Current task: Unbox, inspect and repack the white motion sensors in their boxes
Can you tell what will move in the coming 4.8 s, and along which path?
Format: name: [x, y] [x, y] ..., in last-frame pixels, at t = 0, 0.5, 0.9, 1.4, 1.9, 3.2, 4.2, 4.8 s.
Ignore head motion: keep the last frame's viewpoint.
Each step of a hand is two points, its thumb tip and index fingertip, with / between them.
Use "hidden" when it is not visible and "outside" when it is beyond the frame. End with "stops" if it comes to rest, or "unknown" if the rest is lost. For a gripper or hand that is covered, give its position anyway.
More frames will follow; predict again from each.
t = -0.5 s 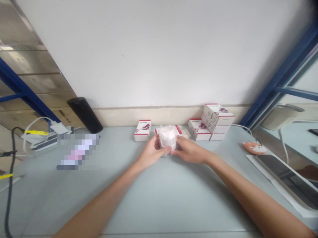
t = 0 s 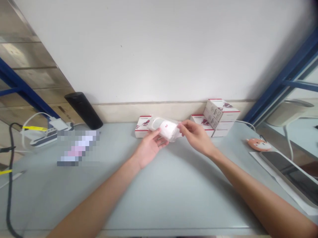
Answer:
white motion sensor in plastic bag: [165, 128] [165, 127] [170, 132] [169, 136] [164, 139] [188, 118] [181, 120] [177, 119]
red and white sensor box: [163, 127] [163, 127] [163, 127] [163, 127] [163, 127] [183, 130] [172, 137] [169, 135]
left hand: [161, 128]/[163, 127] [164, 131]/[157, 121] [165, 140]/[167, 129] [169, 138]/[165, 130] [163, 136]/[165, 145] [168, 130]/[167, 123] [168, 143]/[173, 126] [170, 139]/[160, 119]
right hand: [178, 124]/[178, 129] [175, 128]/[178, 125] [182, 125]/[183, 127] [180, 126]/[184, 131] [181, 127]/[179, 122] [189, 118]/[184, 108] [180, 132]/[178, 117] [183, 130]/[180, 111]

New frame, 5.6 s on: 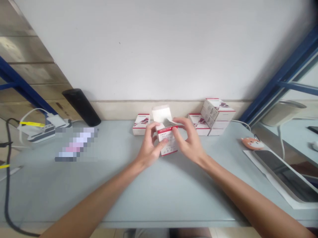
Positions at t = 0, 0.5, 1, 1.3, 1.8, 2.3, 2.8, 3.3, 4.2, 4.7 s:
red and white sensor box: [166, 139] [169, 143] [170, 140] [162, 131] [151, 134] [149, 124] [155, 122] stops
red and white sensor box: [199, 123] [199, 123] [199, 123] [199, 123] [199, 123] [199, 123] [183, 127] [175, 132] [166, 133] [172, 134]
left hand: [167, 139]/[160, 125] [171, 141]/[165, 128] [169, 139]/[166, 126] [157, 127]/[152, 119] [145, 126]/[149, 123] [147, 132]/[150, 125] [155, 133]/[160, 128] [165, 143]/[171, 133] [168, 141]/[164, 126] [169, 142]/[165, 124]
right hand: [174, 129]/[175, 121] [177, 126]/[176, 125] [177, 129]/[174, 129] [166, 142]/[172, 119] [164, 141]/[155, 134] [175, 136]/[168, 125] [188, 134]/[184, 125] [173, 146]/[175, 128] [169, 151]/[166, 129] [177, 144]/[175, 129]

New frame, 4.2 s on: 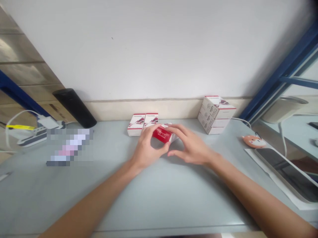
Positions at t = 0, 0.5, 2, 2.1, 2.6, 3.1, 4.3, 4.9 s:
red and white sensor box: [163, 134] [170, 135] [166, 133] [168, 133] [166, 132] [167, 133] [167, 132] [166, 137]
small white mounting bracket: hidden hidden hidden hidden [170, 137] [171, 139] [192, 130] [192, 130]
left hand: [166, 141]/[162, 126] [167, 143]/[162, 124] [168, 140]/[165, 131] [169, 141]/[168, 133] [168, 140]/[168, 132] [168, 140]/[170, 132] [168, 142]/[164, 130] [170, 146]/[164, 126]
right hand: [167, 153]/[164, 129] [175, 145]/[173, 129] [177, 135]/[173, 131] [178, 135]/[176, 133] [188, 127]/[186, 129] [174, 142]/[171, 136] [197, 122]/[193, 119] [175, 134]/[175, 135]

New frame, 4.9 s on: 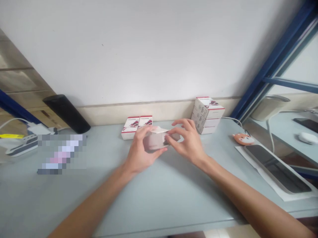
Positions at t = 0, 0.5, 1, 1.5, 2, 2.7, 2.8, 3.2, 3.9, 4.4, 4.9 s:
red and white sensor box: [156, 139] [161, 134] [158, 142] [159, 138] [165, 133] stops
white motion sensor: hidden [183, 126] [195, 140] [193, 140] [191, 141] [170, 155] [169, 154] [164, 149] [167, 152] [173, 155] [169, 154]
clear plastic bag: hidden [189, 121] [197, 129] [194, 131] [193, 131] [193, 120] [198, 110] [193, 118] [187, 127] stops
left hand: [164, 148]/[156, 129] [162, 147]/[157, 125] [161, 142]/[157, 130] [158, 139]/[158, 133] [163, 147]/[165, 133] [175, 152]/[177, 149] [173, 150]/[176, 148] [159, 141]/[171, 142] [160, 146]/[173, 148] [169, 140]/[177, 162] [168, 140]/[173, 157]
right hand: [167, 136]/[168, 137] [209, 109]/[206, 113] [205, 110]/[206, 117] [203, 110]/[203, 117] [202, 112]/[203, 119] [210, 107]/[206, 112] [210, 110]/[207, 109] [189, 131]/[184, 117] [189, 113]/[183, 123] [253, 85]/[229, 99] [244, 87]/[230, 100]

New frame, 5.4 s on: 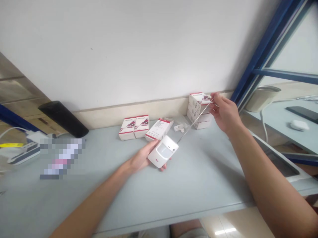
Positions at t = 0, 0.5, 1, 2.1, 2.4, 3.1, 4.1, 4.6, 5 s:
white motion sensor: [163, 151] [163, 152] [161, 151] [154, 149] [153, 146] [154, 143] [157, 148] [150, 142] [158, 148]
clear plastic bag: [181, 123] [181, 123] [181, 123] [181, 123] [181, 123] [185, 114] [184, 127] [179, 129] [183, 128]
left hand: [158, 139]/[171, 151] [157, 146]/[170, 145] [155, 145]/[166, 147] [149, 142]/[161, 145] [148, 140]/[159, 142] [148, 139]/[158, 137] [151, 139]/[163, 142] [145, 137]/[157, 136] [152, 139]/[165, 143]
right hand: [213, 91]/[211, 97] [213, 92]/[219, 97] [189, 109]/[193, 112] [173, 132]/[170, 125] [169, 135]/[163, 133] [193, 110]/[188, 108] [187, 112]/[185, 115] [184, 119]/[180, 120] [189, 110]/[181, 115]

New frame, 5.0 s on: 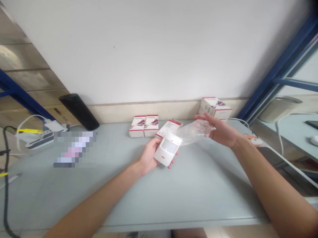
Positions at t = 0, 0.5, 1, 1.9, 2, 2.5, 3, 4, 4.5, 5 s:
white motion sensor: [168, 149] [166, 144] [168, 149] [164, 147] [165, 146] [167, 147] [166, 146] [178, 143] [178, 144] [175, 144]
clear plastic bag: [195, 131] [185, 122] [186, 120] [181, 125] [181, 124] [181, 122] [182, 124] [187, 125] [188, 126] [181, 125]
left hand: [163, 140]/[175, 145] [160, 135]/[171, 135] [163, 136]/[174, 139] [159, 135]/[175, 139] [159, 135]/[175, 136] [162, 135]/[171, 132] [161, 136]/[167, 129] [171, 142]/[174, 137] [171, 141]/[169, 141] [163, 139]/[165, 143]
right hand: [203, 113]/[193, 118] [184, 124]/[174, 124] [176, 132]/[170, 134] [176, 137]/[177, 142] [176, 138]/[180, 145] [177, 133]/[172, 141] [175, 137]/[173, 147] [175, 147]/[172, 139] [177, 152]/[176, 145] [177, 154]/[175, 149]

